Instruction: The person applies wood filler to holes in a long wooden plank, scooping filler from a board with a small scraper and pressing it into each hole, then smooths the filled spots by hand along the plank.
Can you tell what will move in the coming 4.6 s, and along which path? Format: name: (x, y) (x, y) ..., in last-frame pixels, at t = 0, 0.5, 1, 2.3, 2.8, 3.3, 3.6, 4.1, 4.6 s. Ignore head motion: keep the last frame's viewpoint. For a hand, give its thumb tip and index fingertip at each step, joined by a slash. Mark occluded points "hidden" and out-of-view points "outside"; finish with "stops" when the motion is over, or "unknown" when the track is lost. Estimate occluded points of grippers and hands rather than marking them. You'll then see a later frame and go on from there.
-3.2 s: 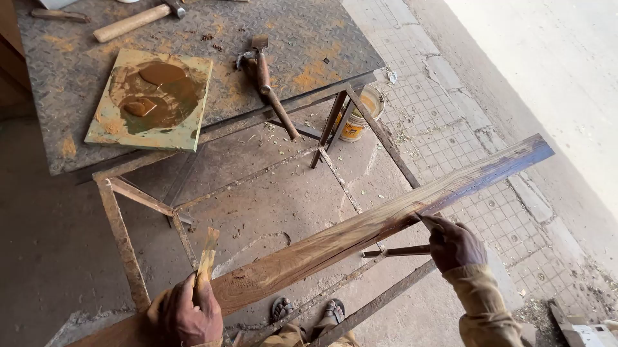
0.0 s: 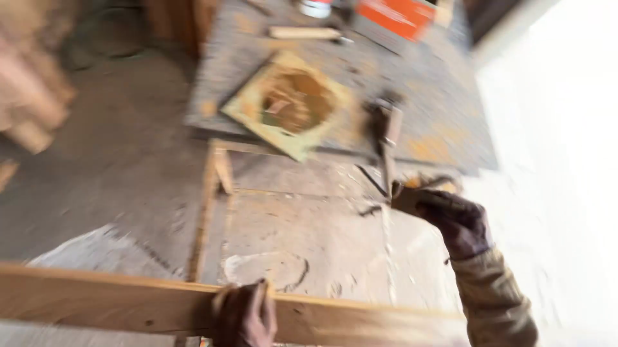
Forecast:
long wooden plank with blue end: hidden (341, 329) (349, 328) hidden hidden (323, 289) (333, 306) (336, 313) (332, 317)
narrow yellowish filler scraper: hidden (269, 276) (268, 273) hidden hidden (211, 241) (231, 258) (242, 262) (249, 266)
wide dark metal scraper: (410, 200) outside outside (419, 332) (416, 334) (415, 342) (421, 346) outside outside
right hand: (425, 216)/(421, 203) outside outside outside outside outside outside outside outside

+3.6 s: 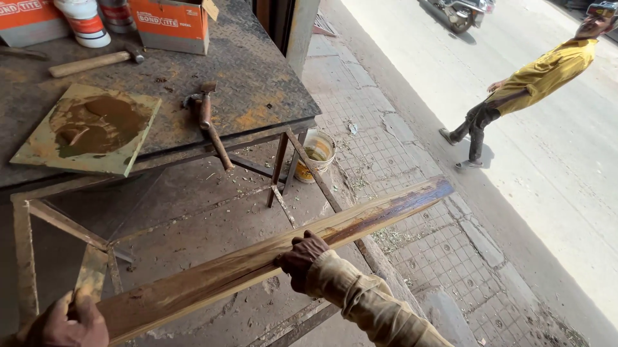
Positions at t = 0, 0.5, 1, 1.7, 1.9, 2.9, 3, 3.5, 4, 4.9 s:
long wooden plank with blue end: (227, 273) (221, 274) (206, 276) (207, 270) (208, 269) (211, 270) (213, 271) (214, 272) (210, 269) (204, 270)
narrow yellowish filler scraper: (91, 275) (98, 270) (95, 267) (95, 263) (94, 263) (97, 266) (101, 267) (101, 261) (101, 258) (89, 265)
wide dark metal scraper: (280, 259) (283, 259) (280, 258) (288, 271) (288, 276) (341, 246) (322, 259) (316, 295) (360, 269) (352, 282)
left hand: (82, 291)/(85, 299) (90, 292)/(87, 291) (93, 283)/(90, 287) (89, 283)/(88, 285) (88, 282)/(88, 284) (93, 284)/(91, 283) (96, 284)/(94, 288) (94, 278)/(91, 284) (93, 277)/(89, 281) (82, 286)/(79, 289)
right hand: (302, 269)/(289, 268) (306, 266)/(281, 263) (303, 269)/(289, 268) (293, 279)/(282, 266) (293, 284)/(284, 272) (362, 263)/(357, 242) (351, 272)/(344, 250) (328, 302)/(322, 285) (375, 293)/(374, 270) (511, 281)/(503, 255)

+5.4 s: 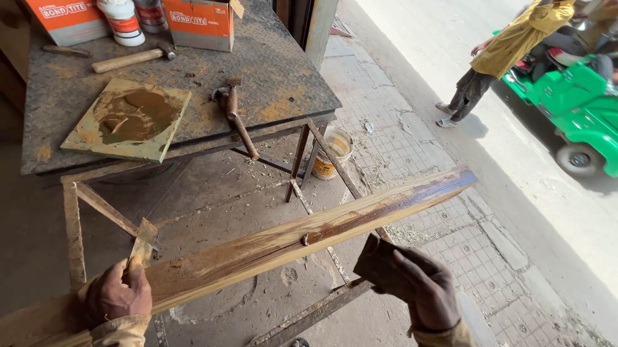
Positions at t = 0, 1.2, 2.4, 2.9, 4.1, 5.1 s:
long wooden plank with blue end: (241, 258) (246, 263) (245, 264) (236, 264) (226, 267) (230, 266)
narrow yellowish filler scraper: (143, 245) (148, 251) (150, 252) (153, 251) (155, 248) (157, 247)
wide dark metal scraper: (380, 263) (327, 280) (329, 279) (346, 259) (333, 235) (323, 242)
left hand: (138, 260)/(133, 267) (148, 268)/(141, 270) (148, 266)/(142, 267) (151, 266)/(145, 266) (156, 262)/(150, 262) (157, 262)/(152, 262)
right hand: (401, 257)/(388, 248) (336, 275)/(327, 273) (334, 278)/(327, 271) (358, 266)/(353, 253) (338, 241)/(327, 236) (331, 244)/(317, 243)

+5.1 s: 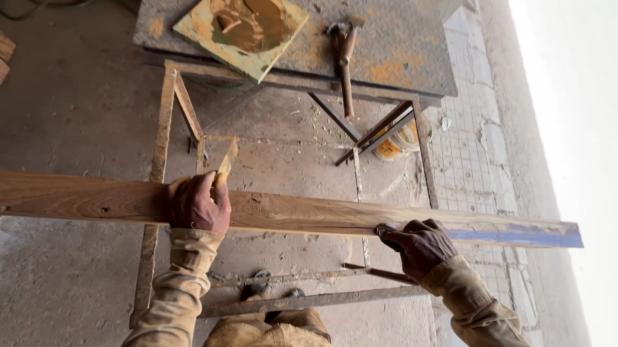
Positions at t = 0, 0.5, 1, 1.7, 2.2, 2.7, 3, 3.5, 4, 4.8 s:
long wooden plank with blue end: (288, 214) (278, 215) (286, 214) (293, 212) (285, 214) (273, 224) (280, 221) (289, 214) stops
wide dark metal scraper: (388, 234) (383, 232) (410, 232) (392, 231) (392, 232) (392, 238) (413, 230) (391, 224) (391, 231) (376, 238)
right hand: (396, 241)/(380, 231) (396, 239)/(383, 234) (413, 235)/(404, 227) (402, 248)/(390, 236) (403, 238)/(390, 235) (401, 246)/(390, 241) (411, 233)/(403, 230) (403, 222)/(395, 219) (396, 238)/(383, 229) (384, 249)/(370, 235)

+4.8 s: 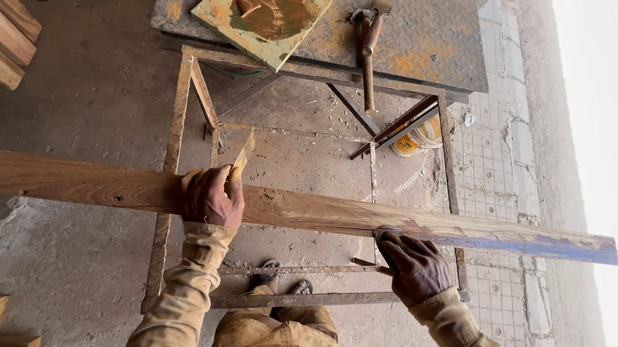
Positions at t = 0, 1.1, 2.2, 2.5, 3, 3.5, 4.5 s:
wide dark metal scraper: (387, 239) (406, 235) (388, 224) (381, 233) (381, 231) (378, 232) (385, 225)
right hand: (395, 251)/(381, 235) (407, 239)/(396, 231) (392, 233)/(378, 223) (384, 251)/(374, 235) (388, 242)/(372, 228) (396, 249)/(373, 234) (386, 225)/(378, 226)

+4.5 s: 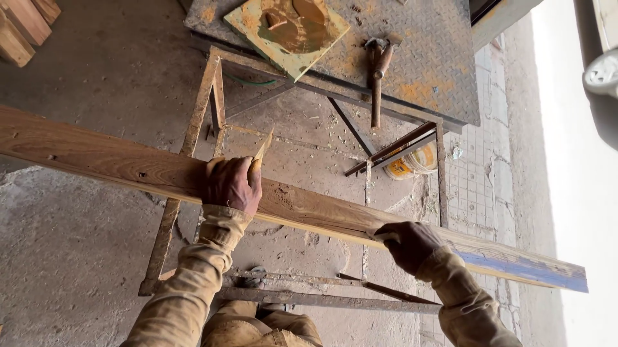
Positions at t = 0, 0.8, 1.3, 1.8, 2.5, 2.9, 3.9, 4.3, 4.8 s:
wide dark metal scraper: (384, 236) (368, 243) (368, 238) (366, 236) (395, 227) (367, 233) (357, 238) (356, 238) (356, 229)
right hand: (385, 236)/(377, 237) (371, 255)/(362, 239) (378, 254)/(364, 238) (376, 239)/(361, 235) (396, 233)/(391, 231) (370, 234)/(364, 236) (355, 254)/(352, 238) (358, 246)/(350, 235) (371, 239)/(352, 233)

